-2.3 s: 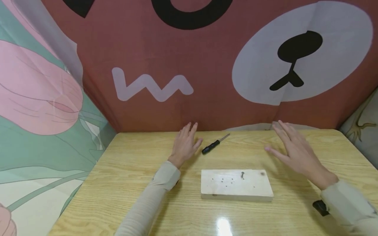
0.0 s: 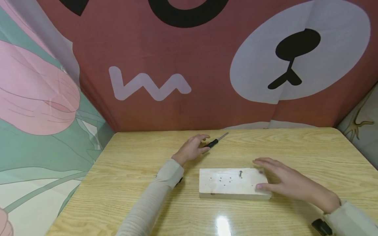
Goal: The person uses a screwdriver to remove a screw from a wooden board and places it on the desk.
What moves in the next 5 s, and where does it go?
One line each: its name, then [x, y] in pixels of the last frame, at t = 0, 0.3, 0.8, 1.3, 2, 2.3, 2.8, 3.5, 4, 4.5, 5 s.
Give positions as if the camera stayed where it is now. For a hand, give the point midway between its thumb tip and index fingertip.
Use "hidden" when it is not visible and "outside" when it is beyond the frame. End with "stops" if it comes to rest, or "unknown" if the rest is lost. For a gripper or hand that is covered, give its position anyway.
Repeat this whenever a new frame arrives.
black-handled screwdriver: [214, 142] [214, 142] [214, 142] [214, 142] [214, 143] [214, 143] [212, 143] [212, 141] [210, 139] [208, 136] [207, 135]
left hand: [212, 143] [213, 144] [212, 148] [212, 147] [208, 146] [208, 146] [208, 144] [208, 143] [206, 140] [205, 136] [205, 135]
right hand: [256, 174] [254, 178] [253, 181] stops

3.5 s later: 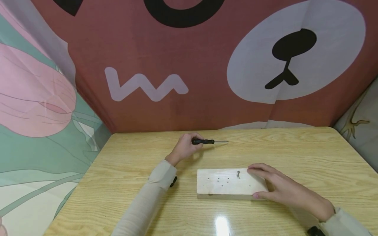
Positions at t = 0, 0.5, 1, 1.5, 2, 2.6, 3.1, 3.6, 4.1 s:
black-handled screwdriver: [210, 142] [208, 139] [205, 136] [204, 136] [207, 135] [210, 137] [215, 141] [223, 146] [230, 150]
left hand: [206, 143] [204, 140] [202, 137] [202, 135] [204, 133] [207, 133] [214, 134] [223, 138] [231, 139]

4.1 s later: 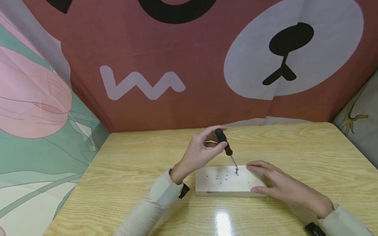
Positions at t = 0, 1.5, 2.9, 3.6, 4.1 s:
black-handled screwdriver: [227, 147] [236, 150] stops
left hand: [229, 137] [239, 141] [242, 144] [241, 146] [244, 143]

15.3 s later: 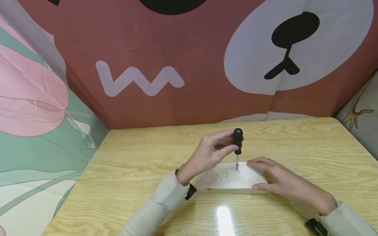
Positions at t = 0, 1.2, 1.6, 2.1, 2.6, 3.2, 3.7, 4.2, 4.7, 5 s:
black-handled screwdriver: [237, 146] [237, 149] [236, 146] [230, 143] [223, 143] [218, 145] [217, 147] [216, 147] [213, 145] [210, 144]
small metal screw: [237, 167] [236, 168] [234, 168] [234, 168] [234, 168] [233, 167] [235, 167] [237, 164] [247, 160] [255, 156]
left hand: [242, 141] [243, 146] [241, 143] [235, 142] [229, 142] [223, 144] [222, 145] [218, 146] [213, 147] [209, 146]
right hand: [249, 175] [250, 175] [250, 174] [245, 170] [238, 168] [233, 167] [234, 168] [237, 167] [247, 162] [254, 157]

